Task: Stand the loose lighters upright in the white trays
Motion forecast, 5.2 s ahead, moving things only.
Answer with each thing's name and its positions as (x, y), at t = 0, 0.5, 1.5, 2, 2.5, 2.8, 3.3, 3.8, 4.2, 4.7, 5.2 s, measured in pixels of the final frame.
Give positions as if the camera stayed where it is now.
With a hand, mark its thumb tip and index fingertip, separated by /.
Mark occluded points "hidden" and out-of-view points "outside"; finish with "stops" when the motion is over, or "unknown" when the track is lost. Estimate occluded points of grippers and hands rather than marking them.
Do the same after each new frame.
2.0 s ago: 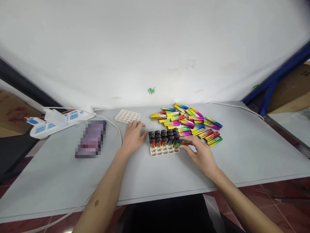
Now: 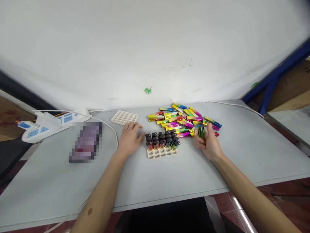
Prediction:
green and yellow lighter: (201, 133) (205, 135) (193, 142) (178, 146) (171, 146) stops
green and yellow lighter: hidden hidden hidden hidden hidden hidden hidden (182, 131) (185, 131) (198, 132) (200, 130)
right hand: (205, 123)/(197, 134) (203, 126)/(203, 140) (194, 135)/(193, 142) (179, 150)/(179, 144) (170, 145)/(170, 140) (173, 144)/(172, 140) (182, 128)/(180, 128) (183, 132)/(183, 129) (184, 133)/(186, 131) (197, 120)/(195, 122) (200, 119)/(198, 134)

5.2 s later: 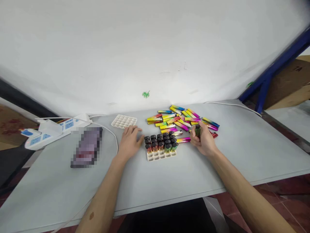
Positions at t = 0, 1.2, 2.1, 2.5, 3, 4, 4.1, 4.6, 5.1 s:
green and yellow lighter: (198, 131) (196, 133) (190, 135) (185, 156) (164, 150) stops
green and yellow lighter: hidden hidden hidden hidden hidden hidden hidden (152, 128) (143, 131)
left hand: (143, 135)/(142, 131) (142, 135)/(142, 132) (142, 135)/(142, 131) (142, 135)/(142, 131) (143, 136)/(143, 132) (144, 137)/(154, 127) (146, 138)/(156, 127) (143, 133)/(148, 128) (145, 132)/(144, 130)
right hand: (198, 120)/(196, 135) (194, 125)/(195, 137) (193, 128)/(186, 136) (180, 158)/(181, 152) (163, 151)/(166, 147) (162, 153)/(163, 149) (162, 151)/(161, 145) (189, 129)/(185, 131) (185, 136)/(183, 138)

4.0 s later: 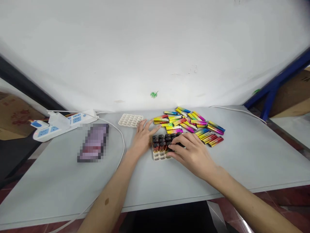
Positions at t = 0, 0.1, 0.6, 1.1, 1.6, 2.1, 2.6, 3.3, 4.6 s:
green and yellow lighter: hidden hidden (158, 128) (149, 130) (143, 128) (143, 128) (144, 128) (142, 128) (161, 149)
green and yellow lighter: hidden hidden hidden hidden (175, 120) (175, 120) (175, 120) (177, 121) (193, 129)
left hand: (150, 136)/(160, 127) (151, 137)/(162, 127) (149, 131)/(154, 128) (152, 131)/(151, 129) (143, 120)/(148, 128) (143, 122)/(145, 130) (143, 121)/(147, 130) (141, 120)/(146, 128) (161, 152)/(164, 147)
right hand: (170, 152)/(171, 148) (170, 150)/(169, 145) (197, 131)/(192, 132) (191, 138)/(189, 139) (178, 124)/(176, 123) (182, 121)/(179, 120) (180, 121)/(179, 118) (181, 122)/(180, 120) (194, 118)/(187, 120)

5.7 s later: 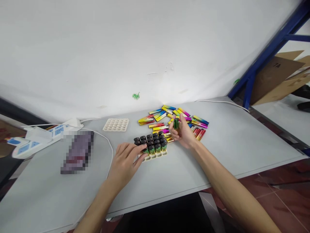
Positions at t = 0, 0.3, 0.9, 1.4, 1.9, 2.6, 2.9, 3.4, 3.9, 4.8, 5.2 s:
white tray holding lighters: (153, 152) (153, 152) (153, 152) (153, 152) (153, 152) (153, 152) (153, 152) (154, 152) (151, 152) (146, 148) (145, 148)
green and yellow lighter: (145, 151) (138, 147) stops
green and yellow lighter: (176, 124) (179, 127) (175, 127) (176, 127) (155, 138) (130, 157) (125, 152) stops
left hand: (143, 153)/(145, 147) (126, 135)/(129, 134) (133, 139)/(138, 137) (130, 145)/(139, 137) (133, 147)/(140, 144) (131, 144)/(139, 142) (131, 144)/(139, 140) (148, 157)/(144, 136) (145, 153)/(142, 138) (142, 152)/(138, 134) (142, 151)/(138, 134)
right hand: (179, 114)/(173, 129) (178, 115)/(180, 131) (176, 117)/(177, 133) (178, 116)/(176, 132) (160, 134)/(162, 132) (137, 155)/(137, 151) (143, 140)/(145, 140) (178, 117)/(178, 120) (169, 126)/(168, 126) (161, 126)/(162, 125) (162, 126)/(162, 125)

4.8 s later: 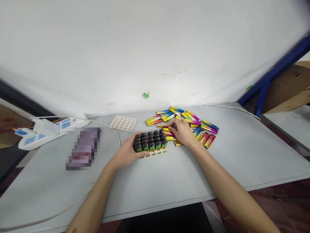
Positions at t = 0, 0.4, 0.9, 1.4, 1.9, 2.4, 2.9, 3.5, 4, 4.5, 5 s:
red and yellow lighter: (165, 127) (167, 126) (180, 125) (182, 123) (184, 125) (183, 126) (183, 127) (180, 139) (167, 147) stops
right hand: (169, 127)/(170, 127) (170, 127)/(170, 127) (180, 116)/(177, 121) (183, 115)/(175, 120) (185, 114)/(182, 128) (183, 116)/(183, 130) (181, 119)/(183, 131) (177, 131)/(177, 138) (168, 150)/(167, 145) (181, 146)/(180, 142) (206, 144)/(215, 135)

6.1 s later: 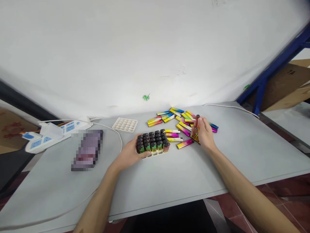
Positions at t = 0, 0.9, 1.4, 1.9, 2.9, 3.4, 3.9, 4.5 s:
red and yellow lighter: hidden (201, 130) (199, 131) (194, 133) (162, 148) stops
red and yellow lighter: (207, 139) (207, 139) (207, 139) (207, 139) (207, 139) (207, 139) (206, 138) (213, 135)

